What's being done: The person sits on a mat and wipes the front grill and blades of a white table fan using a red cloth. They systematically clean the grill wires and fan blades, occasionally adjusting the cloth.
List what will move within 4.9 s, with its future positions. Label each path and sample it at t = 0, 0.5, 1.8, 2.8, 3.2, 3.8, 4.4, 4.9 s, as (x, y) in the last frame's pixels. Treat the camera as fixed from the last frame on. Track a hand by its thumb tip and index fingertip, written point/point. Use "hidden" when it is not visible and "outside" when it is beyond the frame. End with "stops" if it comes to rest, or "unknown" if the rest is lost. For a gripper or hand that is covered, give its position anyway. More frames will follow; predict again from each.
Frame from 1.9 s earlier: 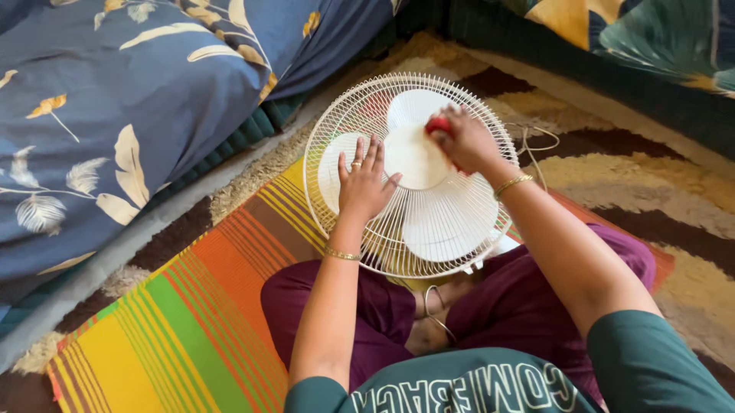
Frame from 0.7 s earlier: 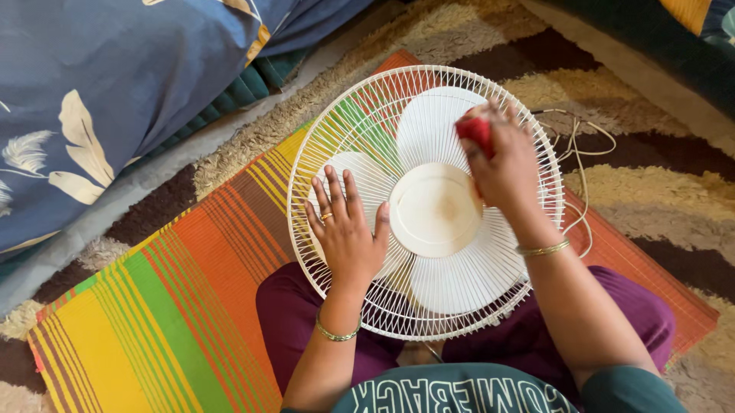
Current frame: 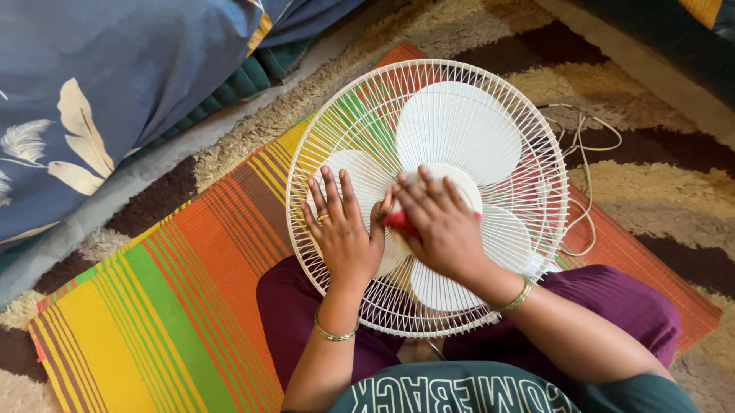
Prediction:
red cloth: (400, 219) (522, 109) (415, 222) (362, 187) (334, 124) (385, 156) (332, 71) (355, 102)
white table fan: (434, 206) (433, 208) (412, 206) (416, 203) (417, 207) (412, 200) (425, 204) (423, 201)
left hand: (377, 202)/(340, 170) (380, 204)/(341, 171) (407, 226)/(409, 203) (388, 199)/(363, 165) (349, 131)/(327, 96) (396, 176)/(379, 146) (339, 71)/(323, 68) (363, 116)/(352, 99)
right hand: (396, 226)/(398, 183) (506, 112)/(530, 87) (434, 185)/(398, 174) (406, 203)/(410, 160) (409, 198)/(417, 156) (408, 202)/(419, 157) (413, 200)/(425, 157) (408, 200)/(437, 151)

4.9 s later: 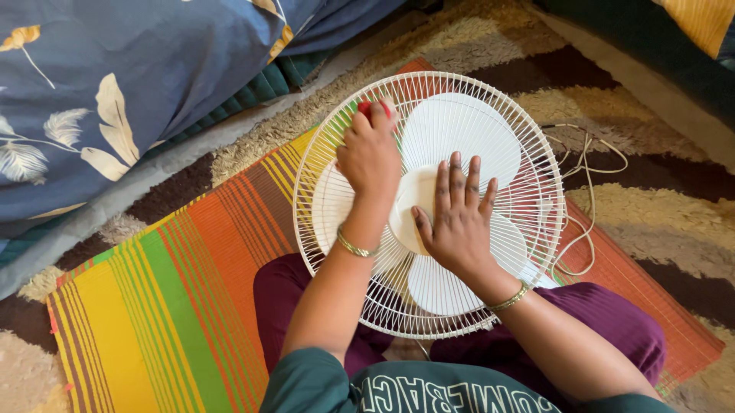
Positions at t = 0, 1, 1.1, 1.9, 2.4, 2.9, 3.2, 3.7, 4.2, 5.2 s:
red cloth: (374, 112) (398, 86) (399, 92) (426, 183) (441, 237) (429, 236) (436, 230) (440, 198) (480, 164) (449, 186)
white table fan: (431, 209) (443, 212) (444, 211) (431, 225) (431, 225) (431, 225) (431, 225) (431, 225) (428, 215) (425, 207)
left hand: (381, 126)/(372, 109) (414, 75)/(408, 71) (417, 81)/(413, 71) (432, 201)/(434, 176) (457, 247)/(440, 224) (427, 218)/(419, 207) (435, 228)/(429, 211) (453, 229)/(439, 216) (409, 202)/(385, 170) (410, 203)/(388, 168)
right hand: (417, 208)/(449, 164) (420, 213)/(449, 170) (420, 212)/(450, 170) (459, 192)/(459, 184) (485, 172)/(471, 171) (440, 230)/(427, 193) (444, 209)/(446, 200) (449, 200)/(439, 176) (476, 174)/(487, 154) (455, 199)/(451, 183)

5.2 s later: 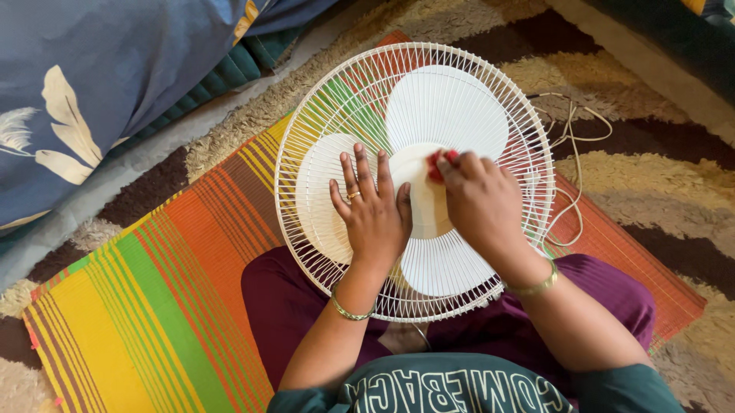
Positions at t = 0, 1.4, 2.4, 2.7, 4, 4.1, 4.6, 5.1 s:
red cloth: (443, 165) (551, 123) (542, 133) (534, 131) (575, 159) (578, 152) (558, 91) (548, 92)
white table fan: (421, 189) (434, 194) (440, 183) (435, 189) (433, 186) stops
left hand: (404, 185)/(379, 151) (410, 190)/(383, 155) (424, 171)/(410, 126) (389, 162)/(344, 128) (403, 138)/(373, 97) (403, 140)/(373, 98) (465, 186)/(445, 146) (465, 190)/(447, 150)
right hand: (451, 178)/(445, 162) (565, 88)/(566, 87) (558, 107)/(548, 101) (543, 107)/(533, 104) (562, 134)/(569, 139) (577, 126)/(580, 128) (556, 98)/(565, 83) (550, 100)/(555, 91)

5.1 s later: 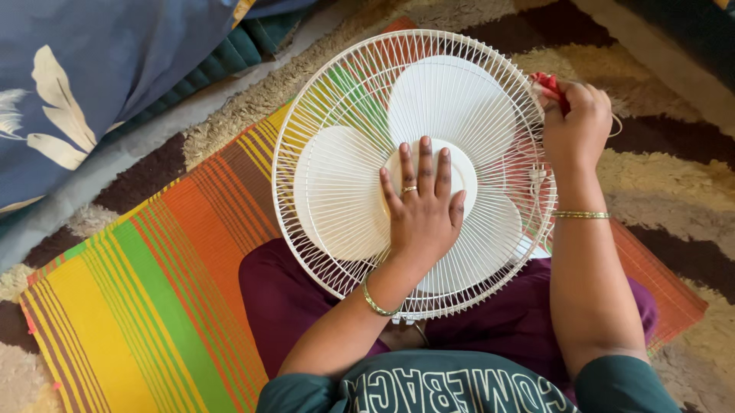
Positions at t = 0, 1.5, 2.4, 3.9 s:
red cloth: (549, 92) (456, 162) (475, 137) (449, 170)
left hand: (459, 192)/(442, 151) (457, 200)/(431, 154) (455, 218)/(387, 152) (455, 226)/(393, 152)
right hand: (550, 101)/(556, 92) (456, 175)/(458, 171) (475, 143)/(473, 135) (446, 173)/(451, 166)

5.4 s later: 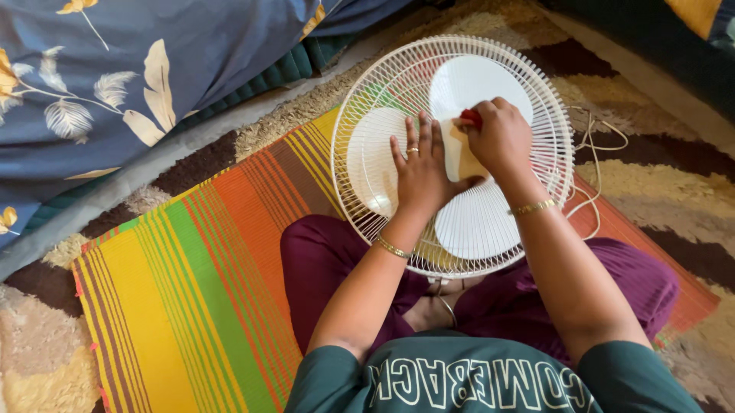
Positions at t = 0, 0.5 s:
white table fan: (457, 153) (467, 167)

